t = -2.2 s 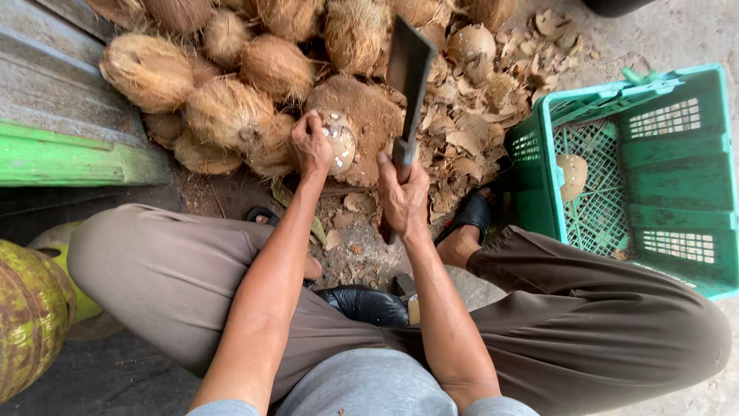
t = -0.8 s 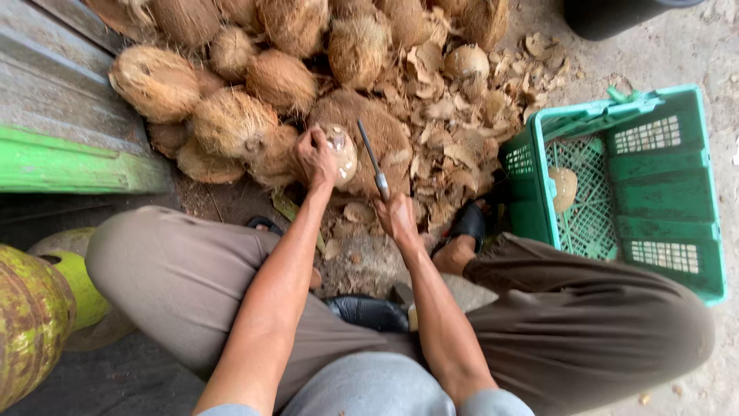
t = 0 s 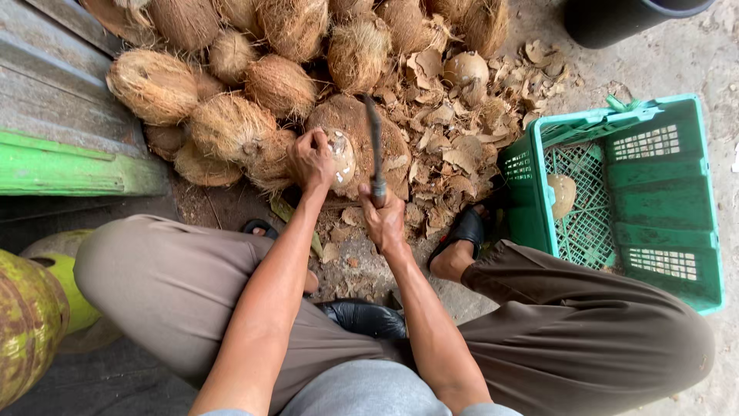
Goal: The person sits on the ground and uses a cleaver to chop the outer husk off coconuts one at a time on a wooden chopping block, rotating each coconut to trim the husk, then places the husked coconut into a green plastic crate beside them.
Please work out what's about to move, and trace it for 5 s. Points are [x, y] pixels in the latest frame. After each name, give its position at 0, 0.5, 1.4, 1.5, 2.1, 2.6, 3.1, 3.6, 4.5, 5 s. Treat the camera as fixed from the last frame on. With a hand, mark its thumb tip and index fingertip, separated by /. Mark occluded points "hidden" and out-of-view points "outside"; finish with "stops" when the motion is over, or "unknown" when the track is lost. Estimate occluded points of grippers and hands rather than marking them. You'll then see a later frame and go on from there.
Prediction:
cleaver with wooden handle: [379, 173] [380, 178] [396, 156] [386, 176] [363, 200] [364, 198] [383, 171] [387, 161] [385, 179] [385, 170]
left hand: [317, 127]/[319, 133] [319, 126]/[321, 133] [316, 124]/[313, 130] [316, 126]/[316, 132] [310, 121]/[309, 126] [309, 122]/[308, 130] [336, 134]/[315, 127] [322, 123]/[314, 131] [337, 140]/[310, 129] [326, 126]/[315, 130]
right hand: [366, 189]/[369, 205] [362, 197]/[365, 210] [369, 183]/[371, 199] [361, 192]/[363, 203] [345, 208]/[350, 220] [346, 212]/[352, 222] [369, 189]/[375, 195] [373, 191]/[379, 197] [372, 190]/[375, 206] [366, 192]/[371, 208]

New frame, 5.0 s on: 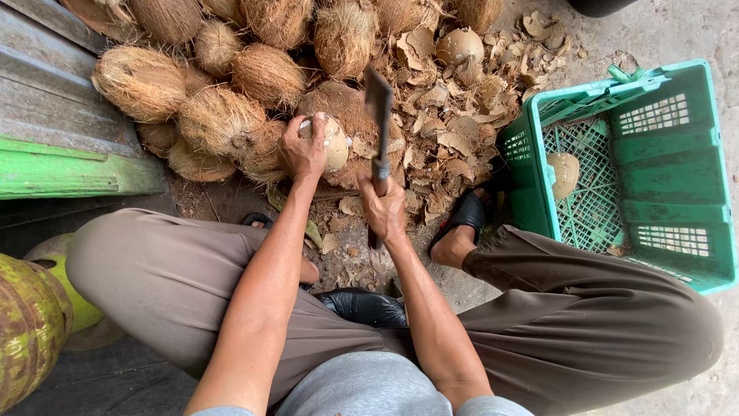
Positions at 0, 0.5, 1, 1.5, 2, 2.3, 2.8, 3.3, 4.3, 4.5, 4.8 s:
cleaver with wooden handle: [381, 157] [391, 149] [372, 170] [363, 176] [371, 179] [364, 175] [386, 168] [365, 179] [372, 167] [358, 173] [365, 164]
left hand: [319, 115]/[309, 120] [319, 115]/[306, 119] [343, 142]/[305, 108] [321, 109]/[292, 112] [320, 112]/[298, 113] [320, 117]/[299, 117] [324, 118]/[303, 111] [324, 113]/[316, 117] [323, 120]/[318, 123] [318, 115]/[313, 121] [345, 146]/[319, 123]
right hand: [362, 181]/[369, 197] [367, 175]/[371, 190] [357, 183]/[364, 196] [353, 188]/[365, 205] [359, 188]/[368, 202] [358, 188]/[360, 203] [371, 179]/[382, 188] [351, 181]/[360, 197] [353, 176]/[358, 191] [346, 189]/[354, 203] [353, 187]/[362, 200]

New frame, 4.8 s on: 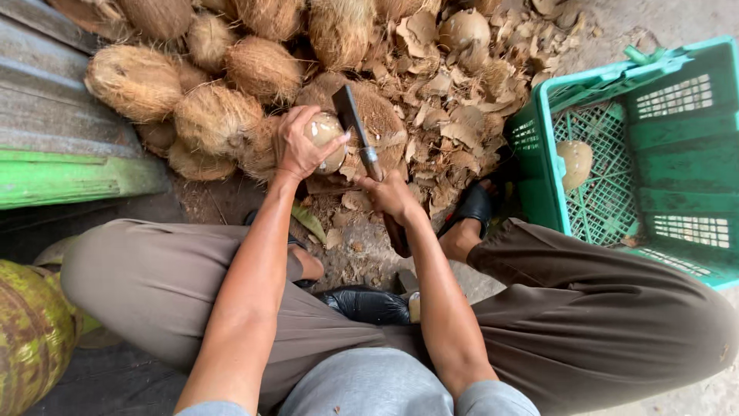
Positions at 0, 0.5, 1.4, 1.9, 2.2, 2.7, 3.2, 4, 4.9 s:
cleaver with wooden handle: [368, 157] [381, 139] [368, 169] [372, 166] [371, 169] [379, 165] [373, 174] [380, 156] [378, 162]
left hand: [347, 139]/[320, 116] [324, 119]/[311, 115] [328, 109]/[314, 110] [340, 114]/[321, 108] [334, 114]/[316, 108] [303, 108]/[307, 126] [307, 110]/[307, 125] [300, 118]/[303, 132] [326, 122]/[298, 116]
right hand: [357, 181]/[365, 194] [365, 168]/[379, 186] [360, 187]/[369, 202] [363, 189]/[370, 202] [361, 190]/[371, 201] [366, 178]/[375, 197] [364, 183]/[366, 196] [360, 177]/[367, 194] [367, 180]/[372, 182]

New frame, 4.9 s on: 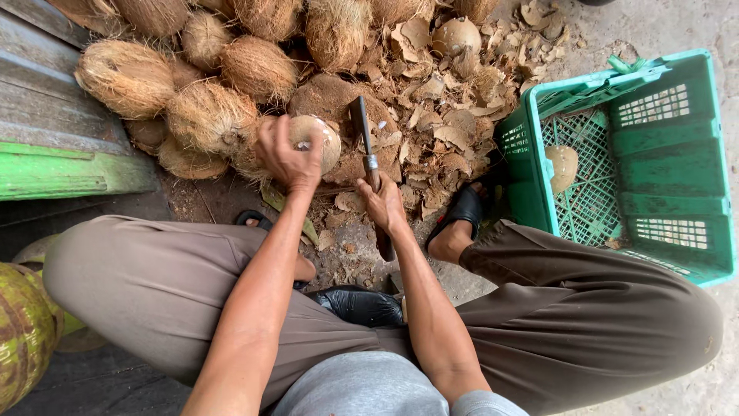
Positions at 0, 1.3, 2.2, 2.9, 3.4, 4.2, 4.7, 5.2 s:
cleaver with wooden handle: [371, 164] [369, 174] [365, 155] [363, 169] [379, 149] [354, 177] [384, 149] [356, 168]
pale peeled coconut with white chips: [312, 144] [321, 151] [325, 153] [321, 151] [320, 152] [311, 152] [304, 145] [312, 147]
left hand: [319, 123]/[291, 116] [305, 115]/[310, 120] [319, 123]/[313, 124] [313, 119]/[310, 125] [312, 120]/[308, 122] [296, 115]/[297, 127] [318, 142]/[294, 116] [300, 120]/[295, 127]
right hand: [360, 181]/[365, 184] [358, 187]/[365, 199] [354, 179]/[362, 190] [353, 184]/[365, 201] [363, 178]/[369, 188] [341, 190]/[354, 207] [363, 169]/[372, 185] [344, 184]/[359, 201]

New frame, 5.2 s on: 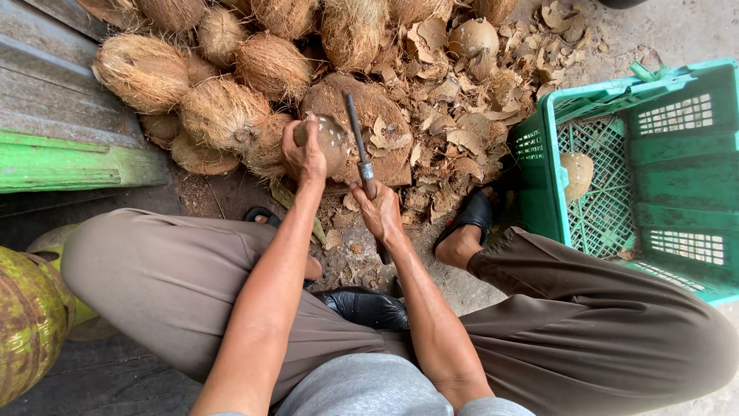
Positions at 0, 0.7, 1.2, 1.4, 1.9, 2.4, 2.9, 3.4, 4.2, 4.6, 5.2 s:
cleaver with wooden handle: [366, 169] [373, 171] [372, 171] [383, 173] [378, 178] [378, 175] [364, 173] [395, 154] [373, 172] [370, 175] [374, 164]
left hand: [311, 119]/[306, 125] [328, 118]/[309, 127] [331, 121]/[309, 124] [325, 116]/[312, 121] [324, 119]/[309, 123] [322, 124]/[310, 123] [327, 128]/[311, 119] [332, 135]/[317, 121] stops
right hand: [353, 184]/[367, 202] [365, 195]/[371, 208] [368, 189]/[367, 198] [373, 184]/[378, 196] [365, 187]/[372, 199] [364, 187]/[368, 200] [355, 188]/[367, 206] [377, 179]/[383, 188] [360, 188]/[370, 202] [361, 195]/[365, 209] [362, 189]/[371, 200]

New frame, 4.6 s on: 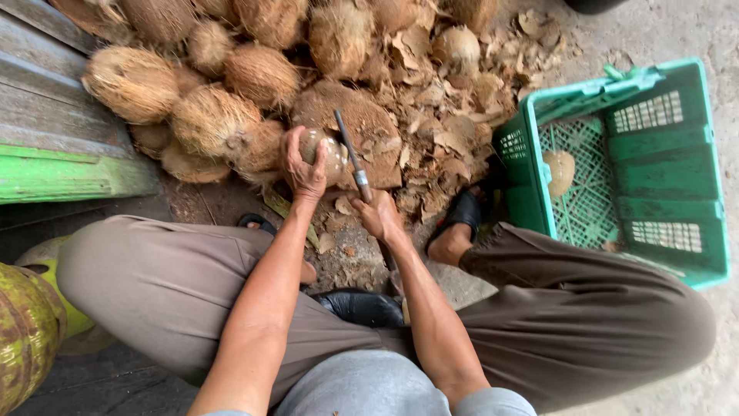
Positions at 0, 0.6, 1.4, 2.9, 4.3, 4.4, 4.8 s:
cleaver with wooden handle: [360, 178] [364, 167] [372, 160] [364, 169] [375, 166] [373, 168] [373, 177]
pale peeled coconut with white chips: [320, 157] [321, 152] [314, 150] [307, 147] [320, 150] [320, 149] [319, 142]
left hand: [323, 140]/[305, 127] [323, 135]/[306, 121] [317, 132]/[287, 130] [329, 137]/[291, 118] [330, 125]/[310, 110] [311, 116]/[301, 113] [299, 111]/[299, 122]
right hand: [352, 198]/[357, 212] [353, 192]/[363, 203] [360, 174]/[370, 185] [354, 183]/[363, 197] [361, 178]/[371, 195] [359, 183]/[367, 199] [361, 188]/[367, 203]

